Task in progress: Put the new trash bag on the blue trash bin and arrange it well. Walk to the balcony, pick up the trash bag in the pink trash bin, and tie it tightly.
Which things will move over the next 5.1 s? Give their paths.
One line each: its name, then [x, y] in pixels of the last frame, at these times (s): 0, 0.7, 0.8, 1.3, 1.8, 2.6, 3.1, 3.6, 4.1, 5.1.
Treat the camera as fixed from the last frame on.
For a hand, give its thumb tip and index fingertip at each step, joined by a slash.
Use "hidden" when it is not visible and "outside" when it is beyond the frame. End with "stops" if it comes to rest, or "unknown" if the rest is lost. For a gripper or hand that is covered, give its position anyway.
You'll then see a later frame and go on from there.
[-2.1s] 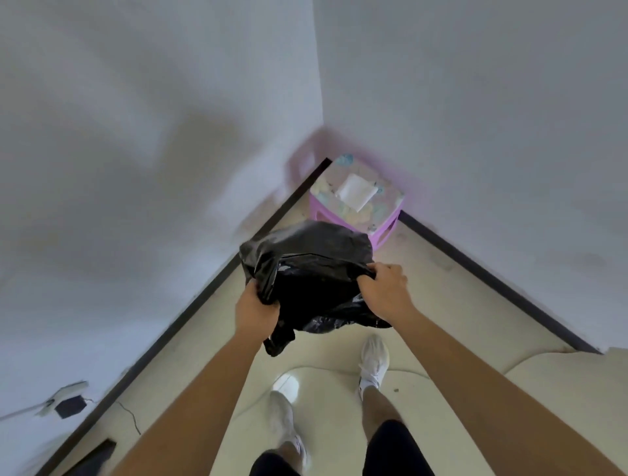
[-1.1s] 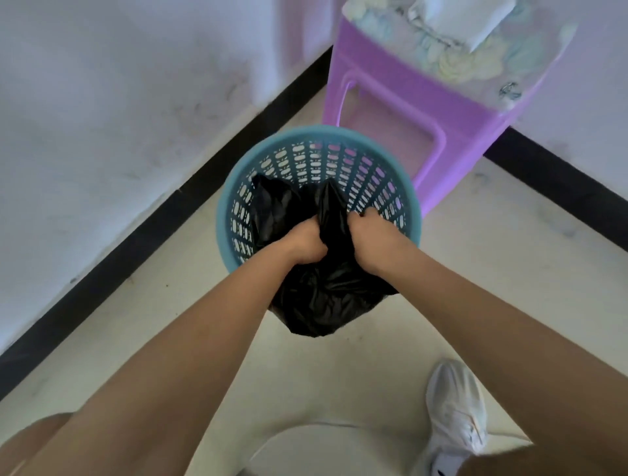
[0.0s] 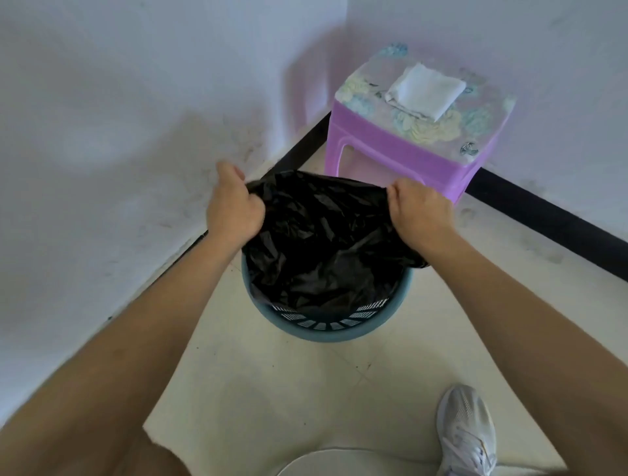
new black trash bag: [326, 240] [328, 243] [328, 244] [328, 255] [314, 233] [310, 240] [302, 240] [309, 232] [295, 226] [279, 194]
left hand: [242, 196]/[240, 178] [247, 222]/[249, 226] [248, 209]/[251, 221] [259, 272]/[259, 275] [247, 280]/[251, 285] [254, 288]/[259, 285] [201, 267]/[189, 261] [275, 253]/[266, 235] [239, 256]/[217, 217] unknown
right hand: [393, 184]/[401, 193] [404, 236]/[406, 242] [396, 221]/[401, 234] [403, 285]/[422, 280] [371, 288]/[366, 280] [351, 301]/[349, 299] [371, 241]/[392, 218] [338, 257]/[342, 224] [356, 235]/[373, 192] unknown

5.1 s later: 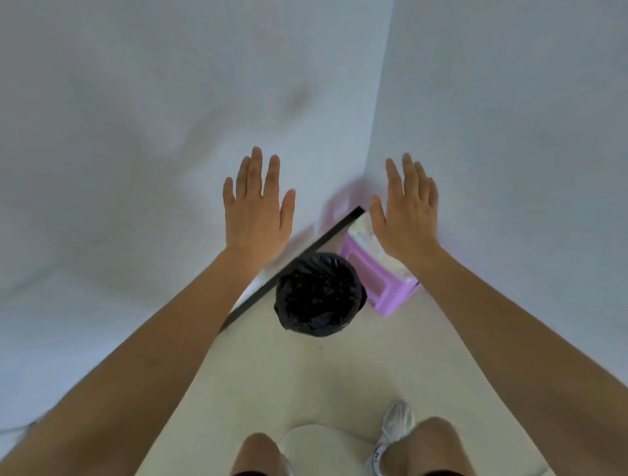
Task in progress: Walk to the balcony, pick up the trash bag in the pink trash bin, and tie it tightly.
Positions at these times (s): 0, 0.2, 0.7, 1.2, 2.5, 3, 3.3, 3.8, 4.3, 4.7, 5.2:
left hand: [288, 192]/[270, 159] outside unknown
right hand: [378, 198]/[394, 163] outside unknown

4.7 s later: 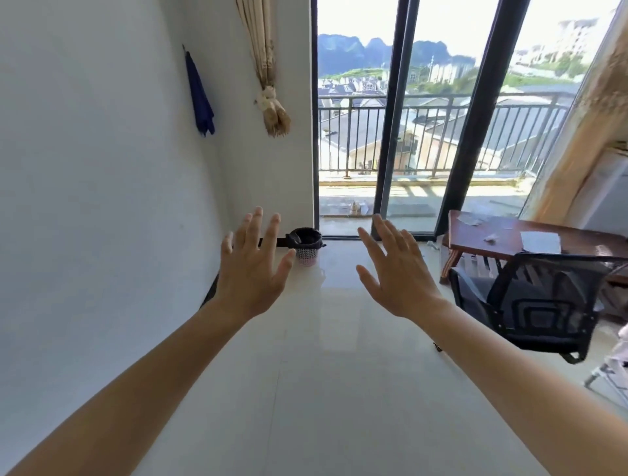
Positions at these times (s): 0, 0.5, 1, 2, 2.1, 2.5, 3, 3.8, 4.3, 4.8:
used black trash bag: [305, 238] [305, 238] [305, 238] [305, 238] [305, 238] [305, 238] [306, 239] [303, 226] stops
left hand: [289, 249]/[273, 216] [313, 169]/[303, 155] [294, 151]/[288, 141] [303, 183]/[299, 179] [302, 192]/[297, 190] [295, 227]/[285, 227] [290, 236]/[294, 241] [295, 212]/[294, 214] [288, 210]/[284, 211] [304, 228]/[290, 223]
right hand: [360, 266]/[365, 229] [345, 177]/[349, 162] [318, 159]/[323, 149] [321, 191]/[325, 189] [320, 200]/[324, 198] [319, 231]/[328, 234] [324, 237]/[317, 239] [313, 218]/[315, 220] [320, 211]/[323, 214] [313, 232]/[320, 229]

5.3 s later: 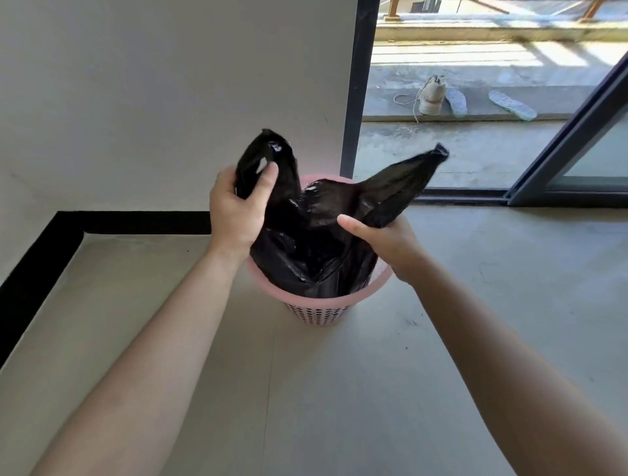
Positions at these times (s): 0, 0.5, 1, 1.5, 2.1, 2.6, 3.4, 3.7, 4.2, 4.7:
used black trash bag: [316, 236] [313, 254] [313, 256] [310, 265] [322, 263] [321, 272] [332, 267] [329, 271] [330, 267] [326, 274]
left hand: [271, 162]/[266, 175] [223, 154]/[216, 167] [292, 196]/[295, 190] [307, 209]/[293, 221] [274, 198]/[285, 198] [320, 217]/[320, 236] [310, 208]/[329, 214] [296, 209]/[305, 201] [300, 216]/[310, 215] [286, 208]/[291, 206]
right hand: [340, 222]/[348, 207] [383, 224]/[382, 208] [342, 207]/[346, 232] [307, 250]/[335, 259] [364, 207]/[365, 226] [327, 241]/[346, 248] [346, 193]/[341, 197] [336, 261]/[330, 254] [349, 222]/[341, 230] [336, 252]/[337, 268]

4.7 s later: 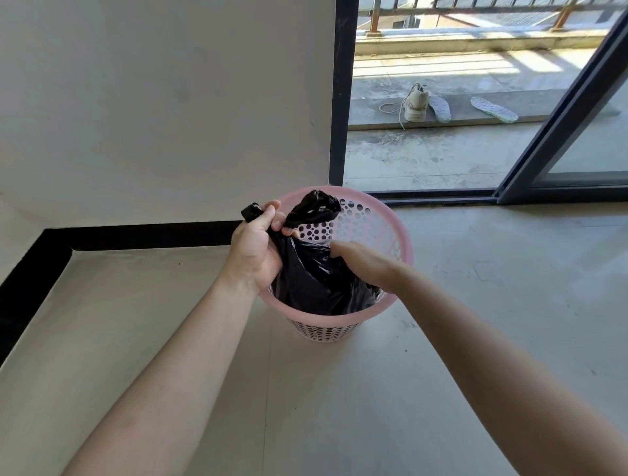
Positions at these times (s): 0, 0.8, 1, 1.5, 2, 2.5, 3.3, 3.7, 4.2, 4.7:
used black trash bag: [319, 275] [328, 263] [327, 256] [314, 273] [339, 273] [327, 282] [326, 265] [328, 260] [321, 268] [320, 271]
left hand: [275, 210]/[280, 208] [232, 204]/[236, 219] [232, 211]/[235, 228] [289, 172]/[290, 183] [346, 269]/[337, 236] [282, 220]/[295, 238] [296, 220]/[317, 237] [293, 205]/[300, 199] [297, 228]/[308, 230] [315, 227]/[317, 234]
right hand: [328, 252]/[330, 269] [434, 202]/[438, 203] [441, 217]/[441, 221] [313, 279]/[326, 256] [354, 252]/[348, 260] [378, 180]/[400, 184] [349, 214]/[349, 235] [346, 212]/[349, 235] [346, 214]/[344, 226] [318, 233]/[318, 236]

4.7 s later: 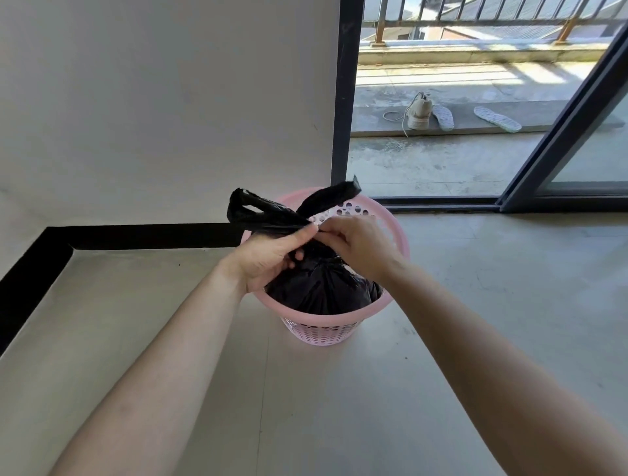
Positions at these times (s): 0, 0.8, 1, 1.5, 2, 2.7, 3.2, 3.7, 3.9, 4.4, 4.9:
used black trash bag: [319, 273] [331, 277] [328, 273] [319, 262] [313, 252] [310, 260] [312, 263] [310, 265] [310, 262] [314, 258] [316, 258]
left hand: [315, 227]/[316, 235] [318, 222]/[335, 240] [291, 205]/[317, 215] [300, 213]/[297, 218] [303, 231]/[278, 226] [302, 229]/[284, 228] [292, 225]/[293, 218] [296, 231]/[303, 209] [296, 226]/[297, 215] [301, 226]/[291, 228] [306, 233]/[305, 223]
right hand: [318, 234]/[317, 237] [329, 176]/[316, 186] [373, 180]/[358, 191] [332, 207]/[347, 207] [331, 211]/[338, 208] [317, 245]/[317, 242] [300, 240]/[315, 245] [303, 252]/[318, 248] [302, 256]/[318, 250] [318, 219]/[317, 224] [325, 221]/[323, 222]

